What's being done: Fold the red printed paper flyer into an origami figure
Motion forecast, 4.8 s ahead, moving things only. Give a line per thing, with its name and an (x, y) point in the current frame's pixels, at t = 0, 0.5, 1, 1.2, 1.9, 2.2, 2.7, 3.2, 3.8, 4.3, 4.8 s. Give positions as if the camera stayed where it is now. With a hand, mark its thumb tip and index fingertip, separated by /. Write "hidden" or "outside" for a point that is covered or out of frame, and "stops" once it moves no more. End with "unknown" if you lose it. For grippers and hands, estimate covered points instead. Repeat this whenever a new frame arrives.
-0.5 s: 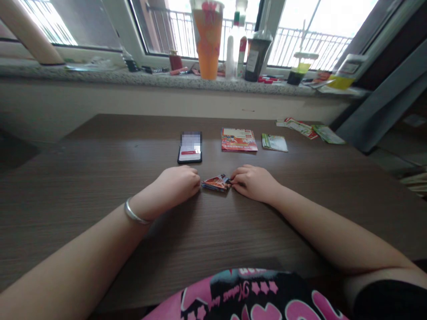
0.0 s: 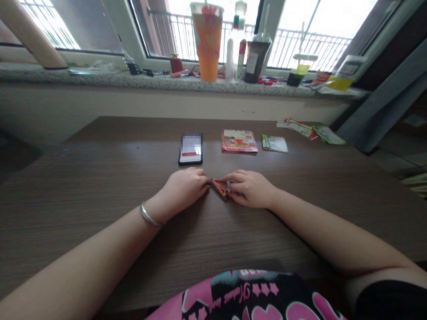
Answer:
folded red printed paper flyer: (222, 188) (228, 186) (228, 188) (228, 188) (229, 188) (229, 187) (229, 186) (227, 186) (227, 184) stops
left hand: (208, 185)/(205, 187) (219, 194)/(225, 190) (219, 197)/(228, 189) (219, 197)/(227, 189) (219, 202)/(229, 193) (219, 204)/(232, 199) (220, 204)/(233, 201) (216, 203)/(230, 201) (214, 204)/(229, 201) (217, 203)/(230, 192) (219, 188)/(220, 184)
right hand: (230, 195)/(228, 193) (228, 188)/(228, 186) (228, 188)/(224, 175) (228, 189)/(225, 171) (227, 183)/(226, 171) (226, 178)/(227, 172) (227, 177)/(227, 171) (228, 189)/(224, 169) (228, 191)/(226, 168) (228, 179)/(230, 164) (228, 181)/(229, 167)

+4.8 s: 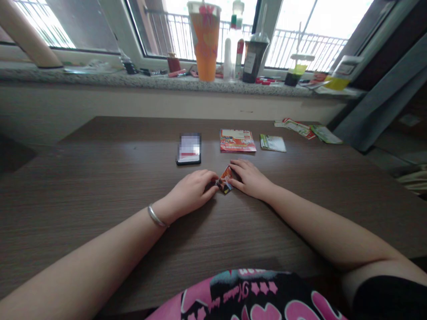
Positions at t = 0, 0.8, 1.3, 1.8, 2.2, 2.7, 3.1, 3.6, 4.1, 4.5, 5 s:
folded red printed paper flyer: (225, 180) (223, 186) (222, 184) (221, 182) (220, 182) (221, 186) stops
left hand: (218, 188)/(219, 184) (219, 191)/(216, 188) (216, 189)/(214, 189) (217, 187)/(218, 188) (215, 187)/(218, 188) (216, 188)/(219, 190) (215, 192)/(217, 192) (212, 192)/(212, 194) (215, 186)/(215, 184) stops
right hand: (228, 181)/(228, 167) (225, 191)/(220, 175) (228, 191)/(226, 186) (226, 186)/(227, 185) (231, 184)/(223, 185) (231, 186)/(223, 190) (233, 190)/(228, 190) (231, 188)/(229, 191) (225, 192)/(227, 185) (227, 191)/(223, 183) (225, 190)/(221, 181)

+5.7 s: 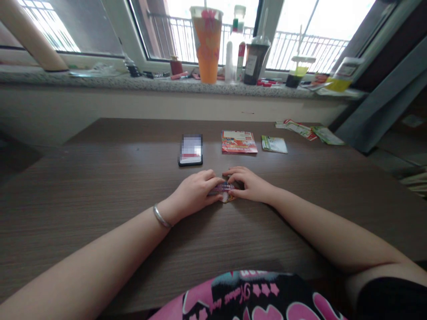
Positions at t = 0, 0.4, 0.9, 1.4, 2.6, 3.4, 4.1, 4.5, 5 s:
left hand: (222, 197)/(222, 185) (217, 186)/(221, 183) (218, 189)/(224, 187) (214, 187)/(221, 185) (218, 188)/(217, 187) (221, 190)/(216, 179) (219, 186)/(215, 179) (216, 185)/(215, 183) (218, 184)/(216, 185)
right hand: (229, 193)/(228, 188) (231, 187)/(232, 185) (232, 187)/(231, 189) (231, 189)/(227, 188) (228, 189)/(227, 190) (225, 189)/(225, 179) (227, 186)/(224, 174) (226, 185)/(226, 182) (225, 184)/(224, 183)

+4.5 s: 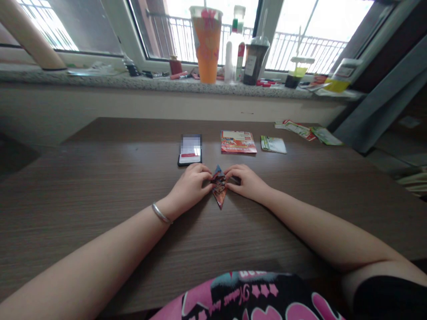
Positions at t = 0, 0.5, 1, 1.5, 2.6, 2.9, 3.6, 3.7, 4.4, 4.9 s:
folded red printed paper flyer: (220, 186) (220, 186) (222, 183) (221, 183) (221, 182) (221, 182) (225, 183) (226, 182) (223, 174) (223, 175)
left hand: (214, 185)/(214, 183) (217, 184)/(215, 185) (215, 184)/(216, 184) (213, 185)/(217, 186) (206, 191)/(219, 186) (205, 189)/(216, 188) (211, 194)/(219, 192) (214, 194)/(222, 190) (219, 204)/(224, 179) (216, 202)/(212, 178)
right hand: (225, 185)/(224, 182) (223, 184)/(223, 183) (227, 181)/(226, 181) (228, 184)/(223, 184) (222, 196)/(224, 185) (223, 195)/(225, 184) (228, 190)/(224, 173) (229, 186)/(225, 171) (232, 184)/(226, 173) (232, 185)/(237, 173)

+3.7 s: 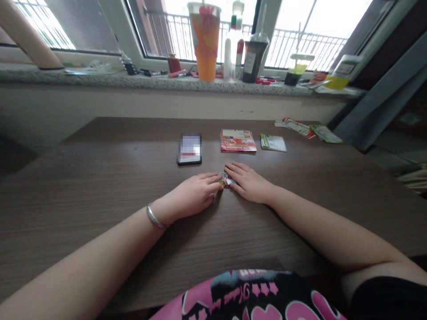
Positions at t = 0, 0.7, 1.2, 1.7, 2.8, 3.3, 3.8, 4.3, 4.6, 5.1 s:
left hand: (214, 193)/(222, 189) (219, 202)/(224, 178) (216, 200)/(211, 176) (219, 195)/(225, 178) (220, 193)/(221, 183) (218, 189)/(217, 189) (217, 188)/(215, 190) (219, 189)/(216, 187) stops
right hand: (229, 185)/(225, 169) (232, 182)/(226, 172) (232, 184)/(237, 171) (231, 183)/(228, 174) (226, 185)/(225, 184) (224, 190)/(223, 188) (224, 191)/(225, 191) (224, 190)/(224, 188) stops

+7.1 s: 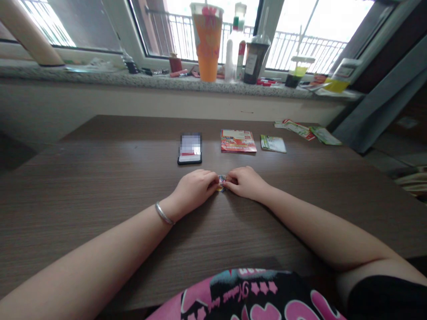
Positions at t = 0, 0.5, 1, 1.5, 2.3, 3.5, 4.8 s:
left hand: (218, 184)/(215, 185) (217, 184)/(216, 187) (218, 186)/(215, 188) (217, 190)/(219, 188) (214, 190)/(221, 188) (207, 191)/(214, 193) (217, 190)/(221, 190)
right hand: (223, 184)/(230, 186) (223, 183)/(229, 186) (223, 183)/(231, 186) (224, 183)/(233, 185) (227, 187)/(227, 187) (231, 187)/(231, 188) (233, 179)/(229, 181)

